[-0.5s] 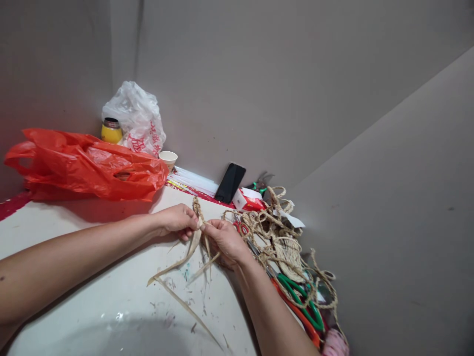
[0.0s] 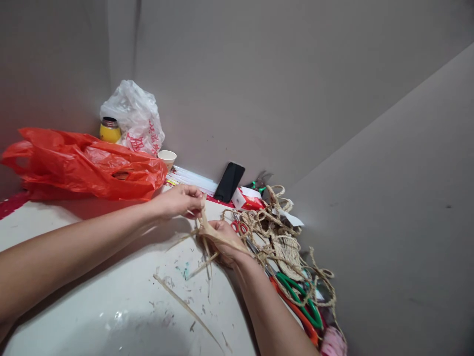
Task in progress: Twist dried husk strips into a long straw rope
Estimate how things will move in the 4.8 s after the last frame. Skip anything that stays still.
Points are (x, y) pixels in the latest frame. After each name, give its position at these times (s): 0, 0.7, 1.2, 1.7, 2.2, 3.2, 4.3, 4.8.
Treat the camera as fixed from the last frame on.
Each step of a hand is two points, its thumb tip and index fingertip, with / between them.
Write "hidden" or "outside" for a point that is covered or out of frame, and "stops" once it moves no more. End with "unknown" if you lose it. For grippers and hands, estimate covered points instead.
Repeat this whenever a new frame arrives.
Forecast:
left hand: (205, 207)/(202, 205) (172, 170)/(164, 175) (205, 219)/(198, 228) (207, 219)/(201, 220) (206, 220)/(200, 221) (202, 223)/(200, 220) (204, 221)/(205, 219) (210, 230)/(202, 226)
right hand: (197, 230)/(204, 237) (198, 230)/(209, 237) (204, 229)/(212, 232) (205, 224)/(205, 233) (205, 225)/(206, 232) (204, 224)/(205, 231) (203, 221)/(206, 229) (199, 222)/(200, 233)

